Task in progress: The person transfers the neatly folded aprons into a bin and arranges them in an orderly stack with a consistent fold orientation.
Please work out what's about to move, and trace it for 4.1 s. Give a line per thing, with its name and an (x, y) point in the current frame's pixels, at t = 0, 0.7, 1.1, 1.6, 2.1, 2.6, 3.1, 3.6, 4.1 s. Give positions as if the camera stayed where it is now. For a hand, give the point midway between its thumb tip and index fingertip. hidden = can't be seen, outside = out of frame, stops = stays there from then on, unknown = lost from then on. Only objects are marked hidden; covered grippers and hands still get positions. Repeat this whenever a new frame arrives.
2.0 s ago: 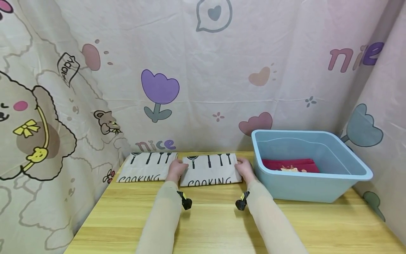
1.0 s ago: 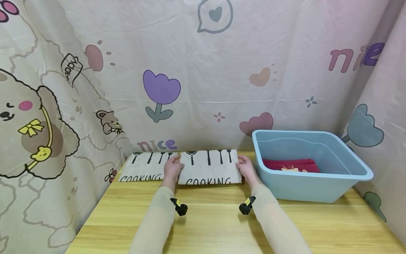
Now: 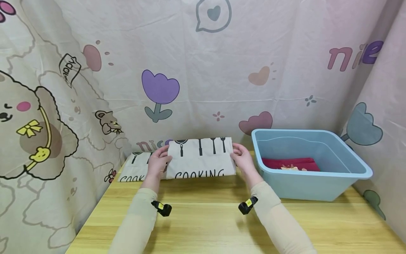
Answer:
folded white apron with cooking print: (200, 158) (198, 148) (199, 144) (208, 140) (223, 136) (241, 134) (263, 137) (284, 140) (299, 143)
left hand: (165, 151) (158, 141) (158, 137) (165, 133) (182, 128) (200, 126) (220, 127) (239, 130) (255, 131)
right hand: (228, 149) (228, 137) (231, 133) (243, 129) (262, 125) (282, 123) (303, 124) (321, 125) (337, 130)

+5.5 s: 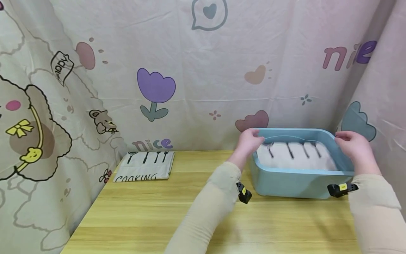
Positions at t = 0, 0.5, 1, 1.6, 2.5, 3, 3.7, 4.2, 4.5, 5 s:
left hand: (260, 134) (257, 135) (254, 139) (248, 146) (218, 151) (194, 158) (172, 168) (158, 170) (155, 172) (155, 176)

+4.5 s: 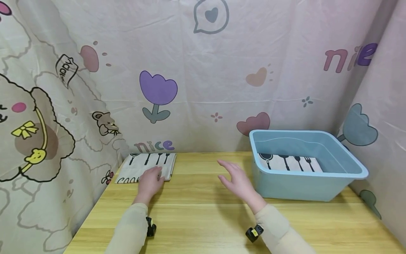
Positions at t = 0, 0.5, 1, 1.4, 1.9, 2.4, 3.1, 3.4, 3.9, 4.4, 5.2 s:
folded white apron with cooking print: (145, 168) (146, 168) (151, 170) (163, 173) (176, 176) (190, 180) (194, 182) stops
left hand: (157, 174) (157, 178) (164, 181) (177, 186) (191, 190) (205, 197) (207, 199) (199, 189) (179, 177) (164, 175) (159, 175)
right hand: (215, 169) (211, 169) (205, 169) (208, 169) (216, 168) (221, 168) (224, 169) (224, 170) (223, 171) (222, 172) (219, 174)

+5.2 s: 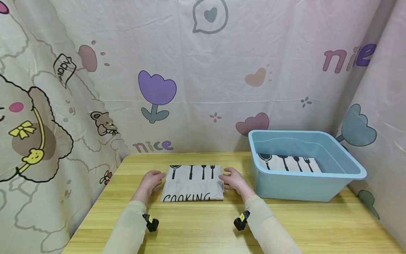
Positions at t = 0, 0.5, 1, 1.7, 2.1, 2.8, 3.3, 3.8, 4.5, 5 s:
folded white apron with cooking print: (193, 183) (194, 184) (194, 183) (194, 180) (195, 178) (195, 171) (195, 163) (201, 153) (223, 144) (254, 136)
left hand: (157, 175) (161, 177) (165, 178) (163, 176) (163, 174) (159, 167) (157, 158) (161, 148) (182, 137) (213, 128)
right hand: (218, 174) (218, 177) (217, 177) (217, 174) (219, 171) (221, 162) (223, 153) (231, 142) (256, 133) (289, 125)

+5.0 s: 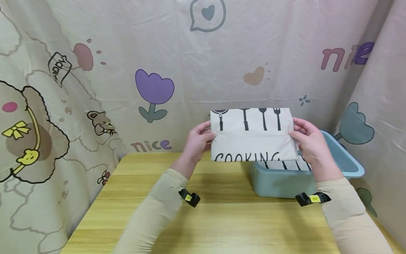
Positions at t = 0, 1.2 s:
folded white apron with cooking print: (252, 135) (295, 138)
left hand: (211, 128) (255, 130)
right hand: (287, 123) (327, 127)

